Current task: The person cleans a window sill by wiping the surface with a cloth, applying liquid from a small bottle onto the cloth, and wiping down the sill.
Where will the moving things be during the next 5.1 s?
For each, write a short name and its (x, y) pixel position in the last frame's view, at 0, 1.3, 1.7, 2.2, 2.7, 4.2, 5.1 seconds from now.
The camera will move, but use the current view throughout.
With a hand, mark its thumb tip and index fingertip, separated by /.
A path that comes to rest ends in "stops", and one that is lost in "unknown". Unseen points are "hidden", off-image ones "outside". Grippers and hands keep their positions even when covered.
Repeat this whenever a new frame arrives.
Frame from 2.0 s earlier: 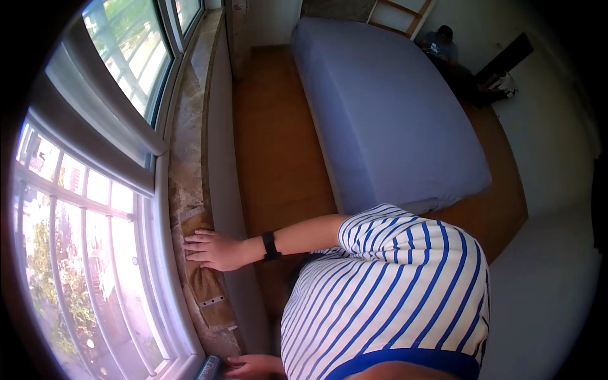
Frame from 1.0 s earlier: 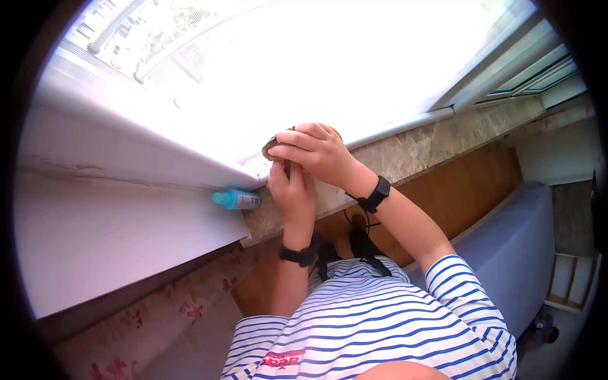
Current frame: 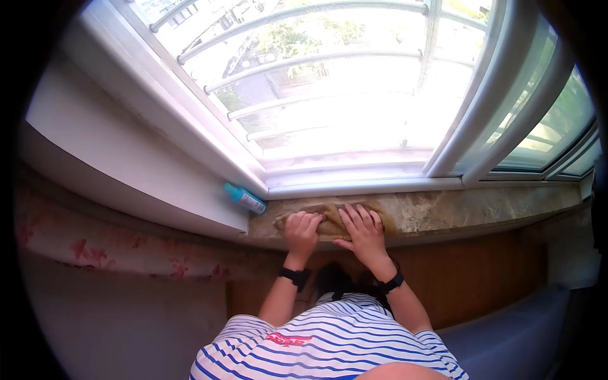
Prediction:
brown cloth: (333, 218) (410, 215) (410, 217) (392, 218) (351, 217) (475, 208) (510, 197)
left hand: (313, 222)/(320, 216) (358, 230)/(369, 214) (352, 232)/(364, 213) (376, 224)/(379, 206) (330, 224)/(333, 207) (461, 212)/(458, 194) (502, 204)/(498, 187)
right hand: (335, 240)/(341, 210) (444, 222)/(441, 203) (454, 233)/(447, 213) (380, 220)/(384, 201) (334, 222)/(338, 202) (469, 212)/(471, 197) (512, 205)/(508, 192)

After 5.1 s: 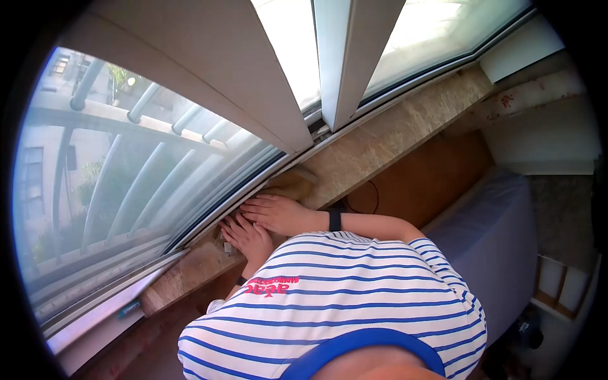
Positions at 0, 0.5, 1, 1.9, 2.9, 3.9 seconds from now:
brown cloth: (268, 202) (304, 181) (400, 133) (406, 127) (427, 129) (444, 100)
left hand: (255, 222)/(234, 211) (291, 198)/(271, 187) (385, 144)/(370, 126) (352, 150)/(339, 152) (374, 160)/(378, 147) (375, 150)/(379, 136)
right hand: (260, 224)/(244, 213) (299, 198)/(281, 186) (394, 139)/(384, 125) (440, 105)/(440, 97) (474, 127)/(470, 124) (486, 85)/(483, 80)

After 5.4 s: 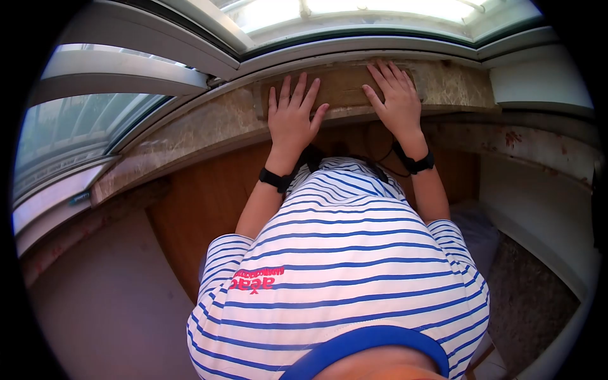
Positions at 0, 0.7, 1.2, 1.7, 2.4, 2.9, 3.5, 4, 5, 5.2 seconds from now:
brown cloth: (340, 88) (340, 90) (337, 88) (336, 88) (353, 89) (334, 85) (432, 83) (450, 82) (236, 116) (195, 136)
left hand: (324, 104)/(317, 79) (340, 97)/(337, 75) (330, 104)/(320, 78) (318, 108)/(312, 78) (343, 97)/(339, 74) (308, 96)/(301, 72) (417, 103)/(423, 81) (443, 104)/(447, 81) (236, 141)/(228, 125) (197, 154)/(187, 143)
right hand: (365, 87)/(370, 66) (351, 88)/(353, 68) (349, 89)/(350, 70) (337, 100)/(332, 80) (380, 86)/(387, 69) (343, 86)/(353, 63) (452, 80)/(453, 64) (468, 80)/(481, 71) (244, 134)/(251, 95) (205, 148)/(201, 117)

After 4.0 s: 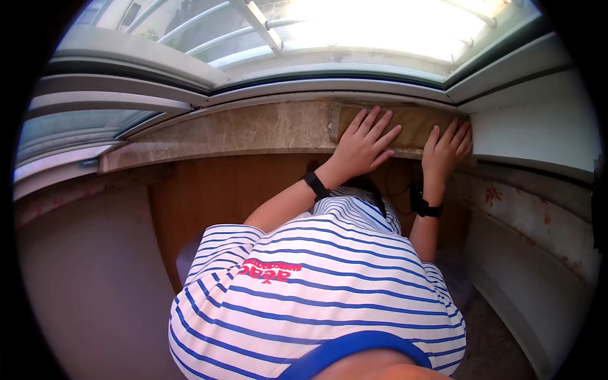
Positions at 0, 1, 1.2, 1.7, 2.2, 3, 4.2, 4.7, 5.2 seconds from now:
brown cloth: (407, 128) (208, 137) (180, 144) (148, 155) (122, 161) (97, 196) (112, 187) (100, 194) (80, 172)
left hand: (391, 152)/(399, 126) (205, 157)/(199, 144) (180, 159)/(173, 149) (144, 166)/(143, 161) (119, 171)/(119, 168) (101, 200)/(100, 196) (112, 193)/(114, 185) (96, 189)/(95, 187) (80, 170)/(77, 169)
right hand: (433, 127)/(453, 117) (213, 153)/(220, 122) (187, 155)/(187, 130) (158, 161)/(150, 144) (129, 167)/(123, 154) (97, 197)/(93, 192) (111, 191)/(110, 185) (105, 199)/(105, 197) (84, 176)/(80, 177)

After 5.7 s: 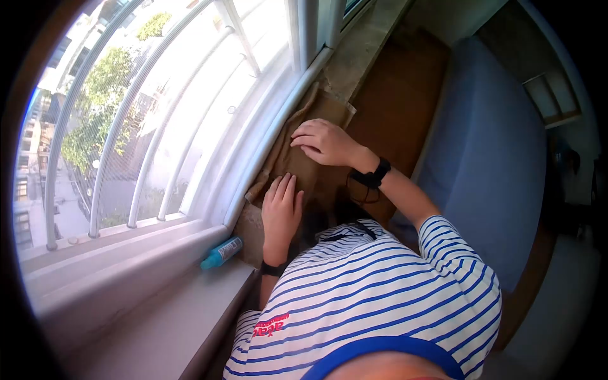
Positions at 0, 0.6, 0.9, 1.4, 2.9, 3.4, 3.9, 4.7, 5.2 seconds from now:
brown cloth: (302, 157) (295, 156) (292, 150) (299, 130) (384, 20) (367, 54) (316, 115) (224, 265) (253, 357)
left hand: (300, 192)/(294, 179) (294, 180)/(286, 160) (289, 166)/(279, 149) (290, 151)/(282, 134) (390, 31)/(377, 20) (368, 68)/(353, 57) (329, 155)/(318, 151) (264, 285)/(256, 291) (261, 371)/(254, 374)
right hand: (305, 147)/(297, 141) (291, 157)/(284, 148) (285, 150)/(279, 144) (290, 132)/(281, 120) (384, 23)/(384, 12) (363, 59)/(354, 47) (319, 138)/(305, 134) (233, 293)/(228, 290) (259, 345)/(252, 346)

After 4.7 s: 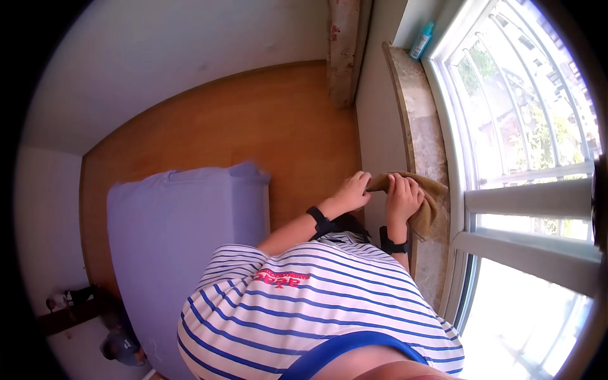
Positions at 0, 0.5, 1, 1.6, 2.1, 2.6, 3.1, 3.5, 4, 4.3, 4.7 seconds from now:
brown cloth: (416, 198) (311, 92) (290, 19) outside outside outside (352, 16) (363, 38) outside outside outside
cream floral curtain: (344, 47) (344, 47) (344, 47) outside outside (389, 11) (402, 25) (424, 30) outside outside outside
left hand: (365, 192)/(367, 180) (290, 85)/(293, 76) (258, 24)/(261, 16) outside outside outside (355, 8)/(368, 12) (365, 18)/(367, 22) outside outside outside
right hand: (393, 175)/(399, 174) (316, 111)/(321, 100) (320, 26)/(319, 13) outside outside outside (356, 37)/(366, 31) (365, 54)/(377, 54) outside outside (417, 6)/outside

